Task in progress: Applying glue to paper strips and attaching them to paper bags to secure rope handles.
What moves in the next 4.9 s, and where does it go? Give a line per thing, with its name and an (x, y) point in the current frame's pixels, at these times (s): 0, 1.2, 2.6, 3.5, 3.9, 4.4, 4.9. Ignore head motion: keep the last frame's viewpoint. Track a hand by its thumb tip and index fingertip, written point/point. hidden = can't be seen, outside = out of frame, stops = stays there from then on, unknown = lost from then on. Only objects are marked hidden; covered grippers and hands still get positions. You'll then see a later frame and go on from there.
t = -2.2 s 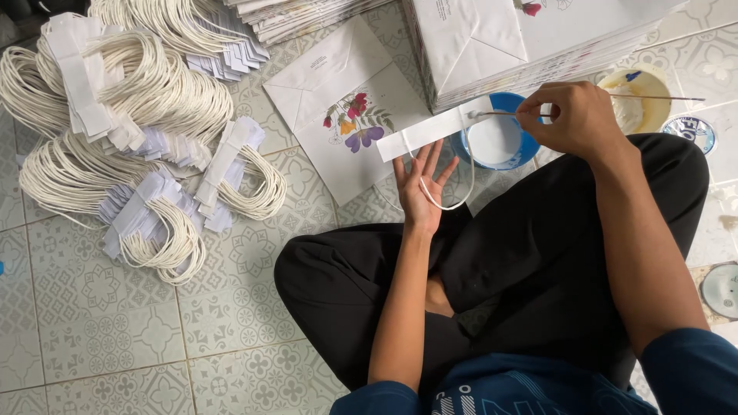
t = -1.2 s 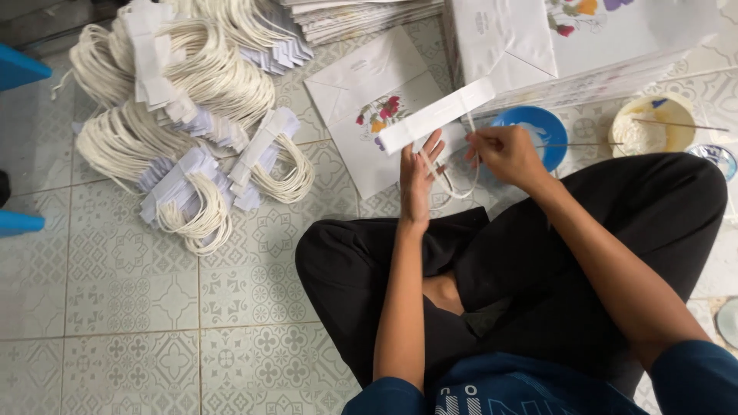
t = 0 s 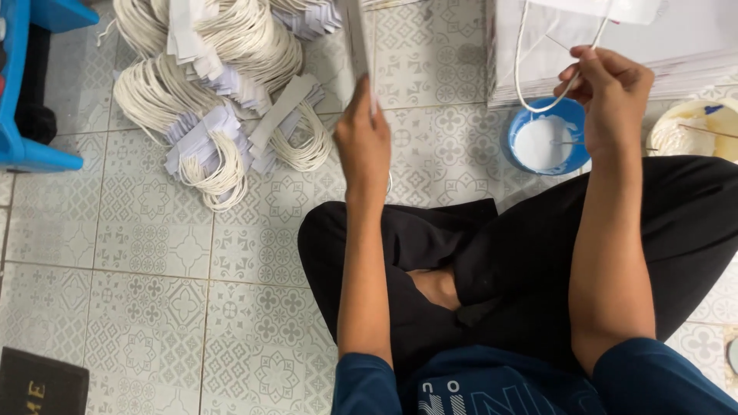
rope handle with paper strip: (582, 6) (546, 11) (416, 124) (433, 129) stops
white floral paper bag: (357, 46) (408, 88) (407, 77) (414, 82) stops
left hand: (372, 111)/(363, 75) (394, 150)/(399, 143) (400, 121)/(399, 123) (411, 136)/(409, 137) stops
right hand: (583, 52)/(572, 49) (580, 60)/(572, 57) (441, 165)/(452, 181) (444, 183)/(444, 177) stops

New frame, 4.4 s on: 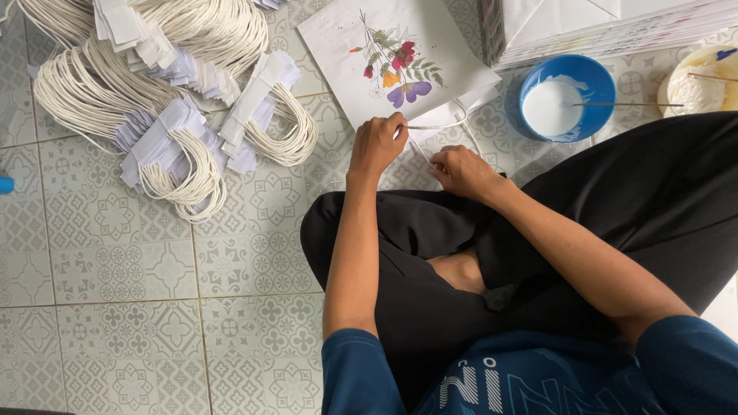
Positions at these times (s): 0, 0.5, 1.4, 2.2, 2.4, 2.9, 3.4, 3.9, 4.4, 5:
rope handle with paper strip: (438, 121) (439, 123) (447, 155) (443, 155) (442, 157) (426, 171) (426, 171) (426, 171) (426, 171) (407, 164)
white floral paper bag: (394, 62) (395, 62) (392, 59) (392, 59) (392, 59) (392, 59) (392, 59) (392, 59) (392, 59) (371, 61)
left hand: (402, 126)/(401, 129) (403, 128)/(402, 131) (422, 159)/(425, 147) (420, 163)/(419, 158) (420, 162)/(418, 157) (408, 144)/(408, 131) (403, 159)/(402, 139) (395, 156)/(392, 126) (396, 161)/(392, 129) (384, 152)/(371, 132)
right hand: (438, 175)/(435, 166) (436, 175)/(433, 169) (474, 178)/(467, 157) (468, 186)/(473, 174) (470, 186)/(476, 173) (437, 142)/(411, 120) (405, 150)/(395, 118) (429, 122)/(444, 86) (422, 134)/(429, 106) (438, 110)/(459, 77)

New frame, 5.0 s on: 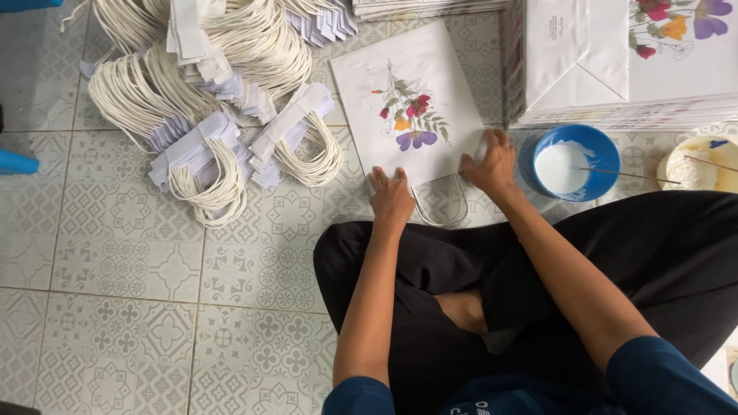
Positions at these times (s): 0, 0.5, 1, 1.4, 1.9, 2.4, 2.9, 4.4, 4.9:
rope handle with paper strip: (438, 201) (462, 209) outside outside hidden hidden hidden hidden hidden
white floral paper bag: (408, 107) (417, 84) (451, 71) (564, 58) (623, 28) (629, 33) (637, 61) stops
white floral paper bag: hidden hidden outside outside outside outside outside outside (395, 23)
left hand: (407, 189)/(398, 169) (401, 155)/(389, 151) (298, 213)/(319, 181) (455, 141)/(427, 119) (545, 131)/(527, 84) (536, 129)/(532, 101) (442, 163)/(438, 149) (371, 140)/(380, 142) (331, 158)/(341, 155)
right hand: (463, 159)/(485, 133) (473, 124)/(469, 99) (573, 126)/(540, 136) (707, 92)/(692, 104) (718, 117)/outside (709, 120)/outside (437, 121)/(440, 114) (386, 16)/(407, 40) (417, 105)/(421, 109)

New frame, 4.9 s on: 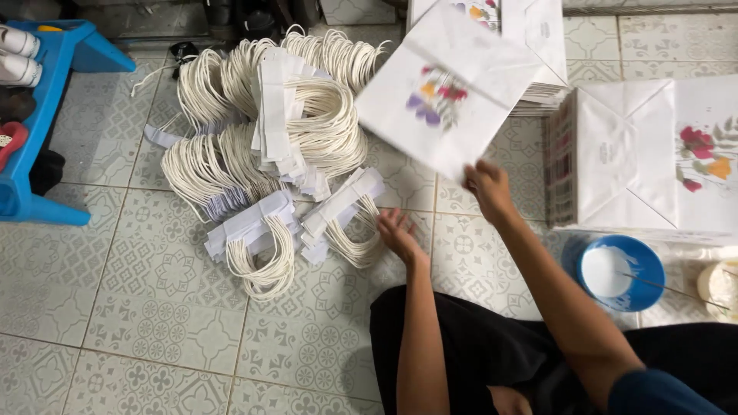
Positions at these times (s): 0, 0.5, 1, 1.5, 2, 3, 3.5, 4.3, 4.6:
white floral paper bag: (450, 90) (486, 194) (480, 184) stops
left hand: (378, 215)/(384, 210) (440, 246)/(423, 236) (469, 275)/(456, 264) (459, 261)/(456, 253) (380, 246)/(370, 239) (364, 238)/(357, 232) (361, 238)/(353, 232) stops
right hand: (466, 168)/(469, 172) (549, 242)/(559, 229) (521, 292)/(520, 273) (553, 287)/(545, 274) (491, 270)/(491, 265) (377, 205)/(378, 199) (376, 197)/(379, 195) (373, 190)/(377, 187) (377, 190)/(383, 191)

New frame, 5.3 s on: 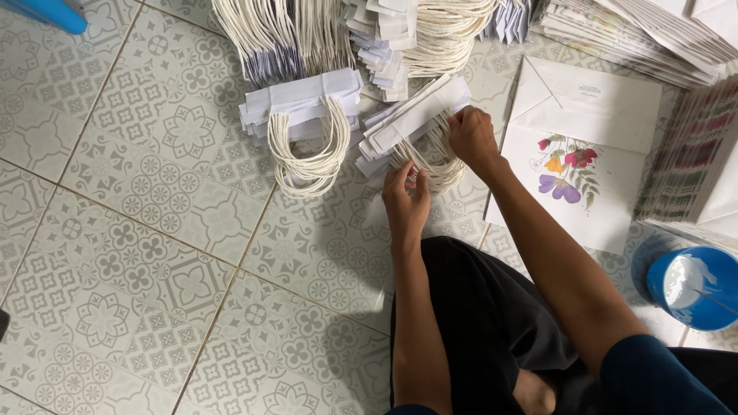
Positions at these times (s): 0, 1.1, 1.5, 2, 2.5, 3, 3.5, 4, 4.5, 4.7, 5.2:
thin glue applicator stick: (717, 301) (717, 301) (717, 301) (701, 294) outside (733, 300) outside outside outside outside outside
rope handle with paper strip: (417, 113) (547, 182) (641, 212) (639, 239) (645, 238) (644, 236) (680, 260) (713, 280) (710, 276) (721, 279) (726, 277)
left hand: (424, 173)/(416, 163) (503, 203)/(486, 232) (618, 212)/(609, 196) (614, 236)/(611, 233) (619, 236)/(623, 232) (619, 236)/(621, 230) (653, 259)/(656, 255) (685, 290)/(706, 287) (677, 283)/(701, 281) (683, 289)/(704, 287) (680, 285)/(704, 286)
right hand: (450, 121)/(454, 128) (571, 208)/(569, 210) (685, 252)/(682, 247) (692, 296)/(699, 287) outside outside/(737, 305) outside outside outside outside outside

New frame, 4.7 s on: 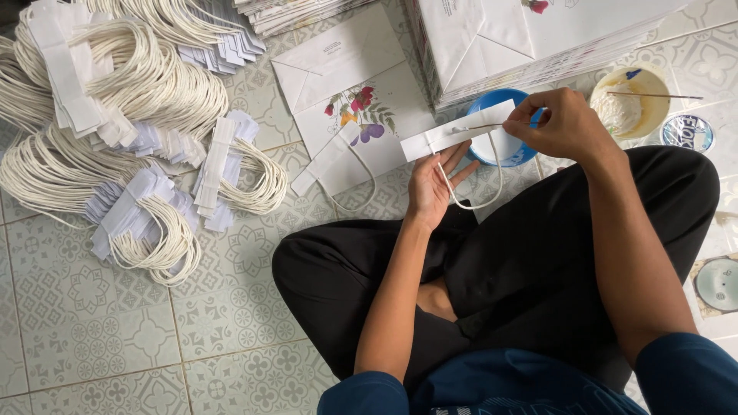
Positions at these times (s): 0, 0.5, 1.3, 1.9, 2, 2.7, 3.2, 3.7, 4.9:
thin glue applicator stick: (496, 124) (525, 113) (482, 135) (499, 127) (502, 127) (535, 117) (556, 100) (556, 147) hidden
rope handle with paper strip: (458, 130) (454, 128) (461, 139) (463, 135) (463, 134) (456, 131) (446, 128) (417, 119) (407, 96)
rope handle with paper strip: (325, 158) (325, 158) (325, 158) (325, 158) (325, 158) (325, 158) (325, 158) (325, 158) (307, 129)
left hand: (439, 157)/(457, 143) (432, 156)/(449, 145) (452, 158)/(462, 139) (447, 155)/(463, 141) (447, 159)/(461, 139) (435, 159)/(446, 136) (423, 158)/(427, 161) (396, 152)/(413, 135) (307, 174)/(313, 178)
right hand: (511, 131)/(517, 126) (536, 119)/(546, 113) (492, 137)/(496, 135) (512, 131)/(518, 128) (514, 130)/(520, 124) (547, 123)/(557, 118) (567, 108)/(578, 104) (460, 138)/(459, 142) (451, 121)/(447, 117)

